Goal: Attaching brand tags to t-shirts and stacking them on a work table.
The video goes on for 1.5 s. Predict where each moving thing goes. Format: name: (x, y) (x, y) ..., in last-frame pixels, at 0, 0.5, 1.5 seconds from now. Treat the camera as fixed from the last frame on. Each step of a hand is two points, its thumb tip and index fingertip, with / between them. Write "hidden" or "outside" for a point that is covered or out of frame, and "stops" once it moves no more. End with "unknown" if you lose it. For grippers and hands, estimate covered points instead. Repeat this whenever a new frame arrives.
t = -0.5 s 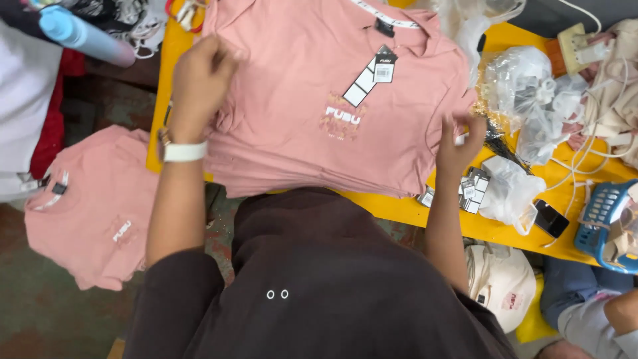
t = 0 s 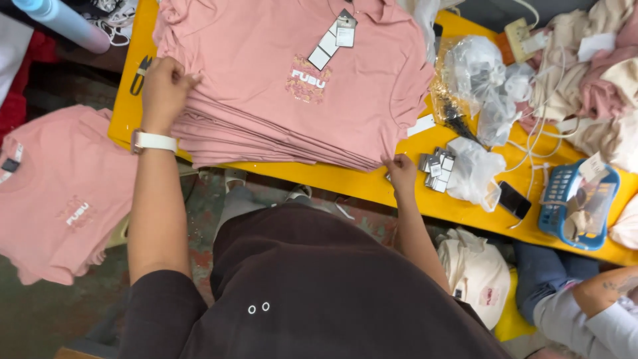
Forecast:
pink FUBU t-shirt with hang tags: (302, 68) (191, 199) (20, 211)
left hand: (191, 75)/(177, 76) (54, 290)/(62, 283) outside
right hand: (389, 153)/(394, 160) (323, 194)/(335, 189) (173, 173)/(176, 162)

